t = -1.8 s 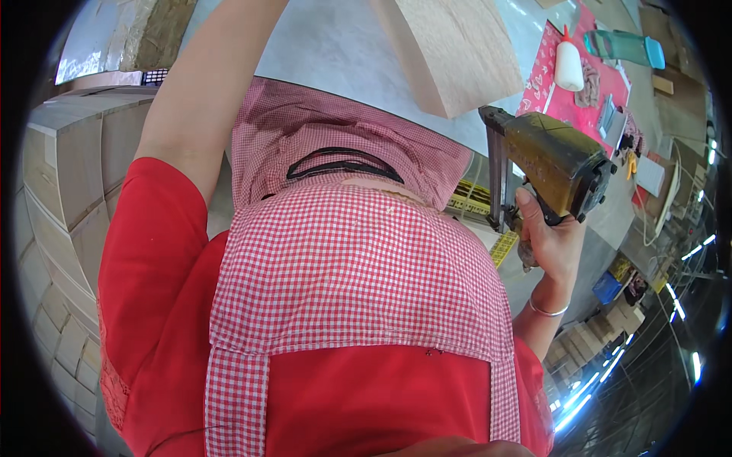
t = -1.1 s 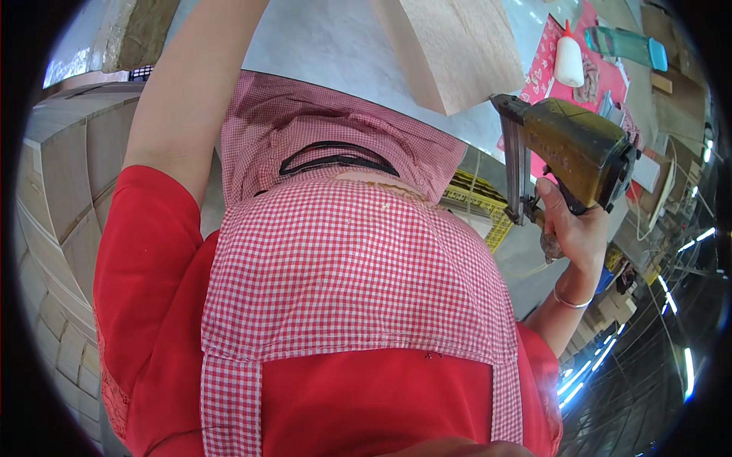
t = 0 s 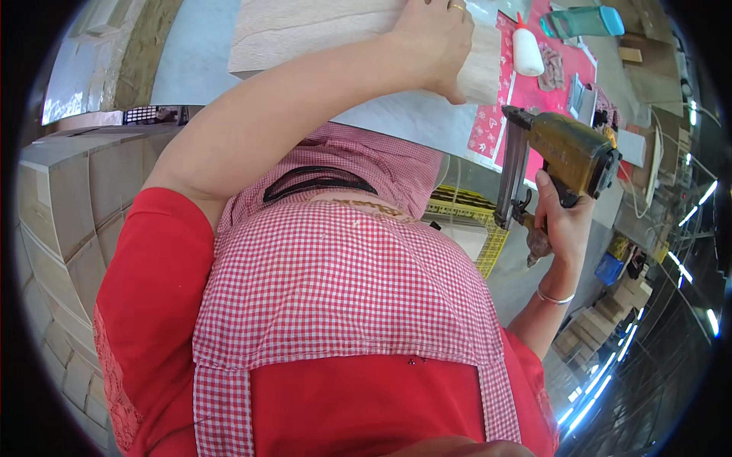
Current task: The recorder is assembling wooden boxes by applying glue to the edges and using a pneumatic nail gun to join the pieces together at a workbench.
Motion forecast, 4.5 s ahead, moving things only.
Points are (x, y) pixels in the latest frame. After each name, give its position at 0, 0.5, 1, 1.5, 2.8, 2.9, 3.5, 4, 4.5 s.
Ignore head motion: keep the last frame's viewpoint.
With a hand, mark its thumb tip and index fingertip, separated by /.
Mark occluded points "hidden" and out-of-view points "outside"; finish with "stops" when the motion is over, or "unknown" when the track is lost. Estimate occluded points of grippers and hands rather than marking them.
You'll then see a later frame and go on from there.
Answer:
assembled wooden box: (349, 32) (353, 36) (402, 48) (457, 53) (462, 52) (464, 53) (449, 49) (447, 56) (446, 63)
pneumatic nail gun: (560, 158) (555, 149) (552, 142) (542, 133) (543, 122) (543, 123) (542, 99) (534, 59) (580, 96)
left hand: (442, 70)/outside (454, 84)/(455, 6) (336, 67)/outside (402, 71)/outside (421, 98)/outside (426, 98)/outside (418, 100)/(401, 3) unknown
right hand: (541, 171)/(544, 170) (530, 165)/(537, 162) (525, 158)/(529, 161) (516, 152)/(522, 149) (509, 157)/(518, 137) (508, 157)/(516, 139) (506, 128)/(518, 116) (501, 97)/(515, 94) (552, 116)/(559, 119)

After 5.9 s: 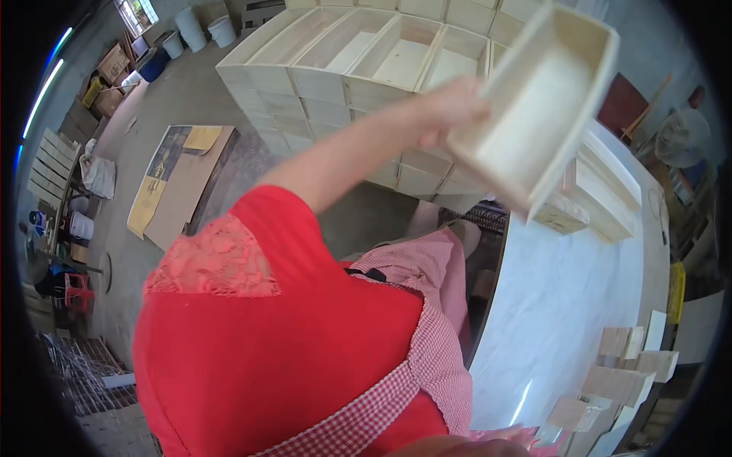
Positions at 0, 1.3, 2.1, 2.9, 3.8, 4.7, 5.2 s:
assembled wooden box: (538, 109) (512, 86) (489, 69) stops
long wooden plank: hidden hidden hidden (608, 203) (537, 239) (554, 278) (554, 277)
small wooden end panel: hidden hidden (560, 407) (535, 417) (507, 368) (523, 337) (526, 339)
left hand: (495, 120)/(506, 107) (494, 66)/(493, 63) (566, 257)/(552, 260) (604, 180)/(608, 179) (510, 308)/(545, 311) (516, 330)/(554, 339) (517, 329)/(553, 338)
right hand: (524, 424)/(529, 432) (506, 400)/(521, 406) (561, 391)/(557, 423) (529, 403)/(538, 430) (489, 360)/(525, 371) (504, 333)/(541, 339) (504, 333)/(541, 338)

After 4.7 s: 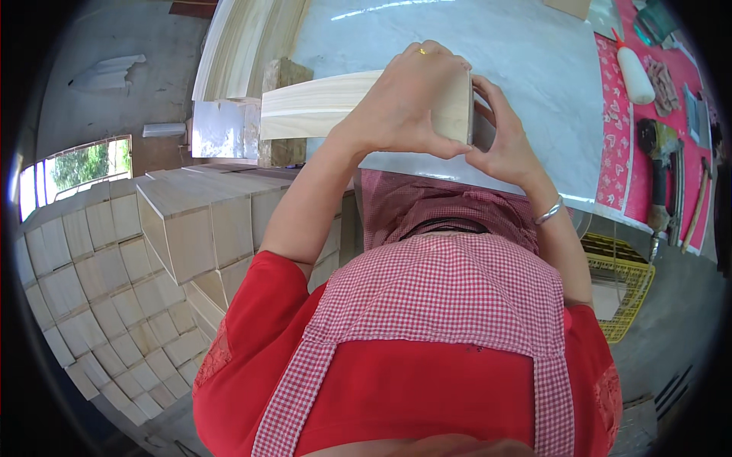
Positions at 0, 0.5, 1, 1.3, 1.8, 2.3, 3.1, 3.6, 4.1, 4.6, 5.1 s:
pneumatic nail gun: (660, 158) (660, 158) (660, 158) (660, 158) (660, 158) (660, 158) (660, 158) (661, 150) (674, 140) (583, 118) (572, 114)
long wooden plank: (364, 105) (363, 105) (365, 105) (364, 103) (364, 104) (366, 103) (367, 100) (361, 101) (365, 94) (383, 91) (379, 94)
small wooden end panel: (471, 111) (471, 113) (472, 111) (468, 104) (466, 108) (467, 108) (474, 103) (467, 123) (460, 143) stops
left hand: (456, 142)/(464, 69) (454, 139)/(464, 68) (453, 140)/(461, 68) (454, 136)/(459, 67) (452, 138)/(460, 67) (453, 136)/(459, 65) (461, 135)/(464, 67) (463, 134)/(468, 64) (471, 108)/(453, 70) (480, 134)/(464, 77) (477, 141)/(465, 84)
right hand: (468, 143)/(472, 78) (468, 143)/(470, 80) (466, 155)/(481, 83) (457, 199)/(467, 134) (463, 147)/(470, 124) (465, 149)/(468, 125) (455, 172)/(472, 125) (654, 169)/(674, 173) (659, 165)/(671, 150) (588, 171)/(591, 122) (577, 170)/(580, 119)

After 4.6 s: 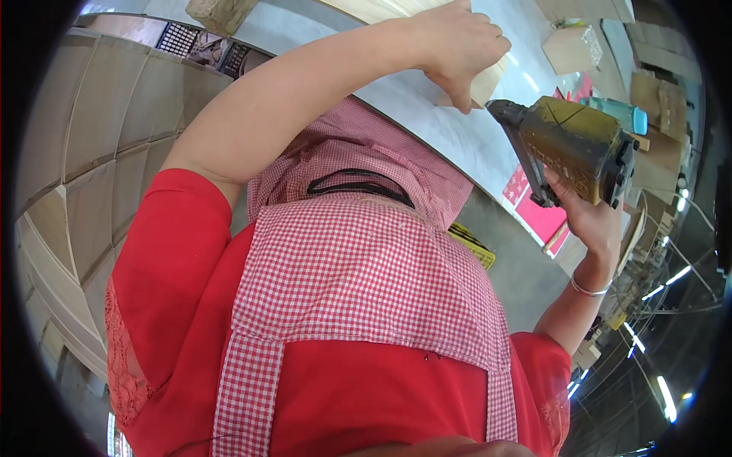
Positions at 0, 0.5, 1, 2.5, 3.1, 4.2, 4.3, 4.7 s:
pneumatic nail gun: (568, 146) (565, 140) (583, 101) (570, 192) stops
long wooden plank: (395, 9) (393, 9) (381, 9) (414, 54) (409, 58) (462, 59) stops
small wooden end panel: hidden hidden hidden hidden (562, 90) (487, 117) (486, 117) (496, 122)
left hand: (464, 102)/(483, 54) (467, 107)/(485, 60) (459, 98)/(475, 45) (373, 24)/(372, 24) (437, 148)/(453, 104) (482, 141)/(529, 100) (484, 140)/(528, 98) (479, 136)/(523, 96)
right hand: (550, 176)/(564, 149) (548, 173)/(563, 144) (565, 125)/(576, 104) (557, 125)/(576, 137) (538, 77)/(568, 85) (466, 137)/(503, 95) stops

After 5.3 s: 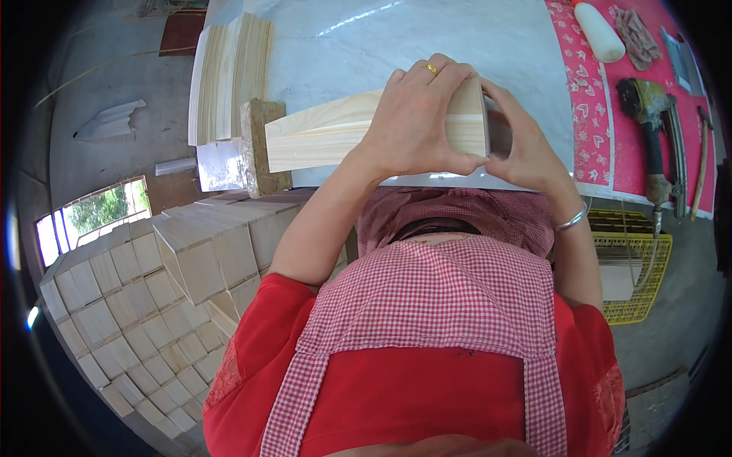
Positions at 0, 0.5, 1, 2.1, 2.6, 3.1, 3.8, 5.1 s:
pneumatic nail gun: (650, 119) (650, 119) (650, 119) (652, 102) (596, 144) (559, 151) (564, 65) (681, 97)
long wooden plank: (372, 126) (374, 127) (372, 127) (375, 110) (380, 102) (378, 108) (377, 110) (388, 126)
small wooden end panel: (487, 119) (483, 118) (483, 118) hidden (490, 144) (483, 147) hidden hidden
left hand: (469, 154)/(470, 76) (469, 150)/(468, 75) (471, 154)/(467, 76) (494, 134)/(484, 61) (497, 140)/(483, 70) (494, 137)/(464, 74) (499, 139)/(473, 72) (406, 117)/(391, 90)
right hand: (485, 152)/(481, 82) (475, 198)/(486, 141) (479, 178)/(498, 110) (654, 129)/(668, 114) (621, 177)/(625, 128) (593, 180)/(598, 130) (595, 104)/(591, 58) (684, 139)/(688, 105)

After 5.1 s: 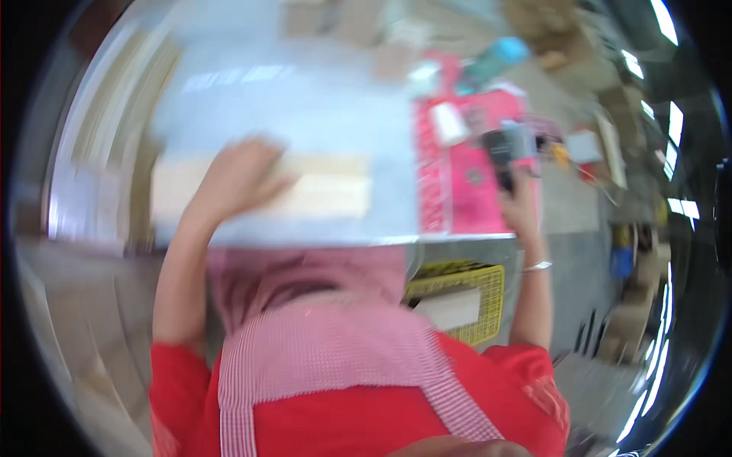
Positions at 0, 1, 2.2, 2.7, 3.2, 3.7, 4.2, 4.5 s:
pneumatic nail gun: (503, 160) (486, 179) (486, 179) (486, 179) (486, 179) (486, 179) (486, 179) hidden
long wooden plank: (269, 189) (279, 199) (332, 193) (327, 200) (328, 191) (329, 190) (307, 186) (279, 178)
small wooden end panel: hidden (185, 207) (242, 181) (245, 182) (248, 184) (247, 183) (216, 176) (181, 165)
small wooden end panel: hidden (357, 180) (415, 170) (414, 171) (415, 172) (414, 172) (397, 184) (375, 171)
white glue bottle with red nozzle: (448, 122) (428, 120) (307, 187) (296, 196) (289, 163) (286, 154) (394, 143) (469, 189)
left hand: (288, 181)/(275, 157) (282, 203)/(283, 201) (335, 206)/(323, 169) (338, 204)/(321, 167) (340, 204)/(324, 165) (337, 207)/(322, 167) (313, 206)/(306, 168) (279, 198)/(271, 153)
right hand: (503, 187)/(508, 164) (420, 134)/(444, 123) (299, 201)/(320, 156) (286, 214)/(305, 163) (276, 181)/(298, 133) (276, 162)/(298, 122) (405, 149)/(417, 117) (484, 189)/(493, 168)

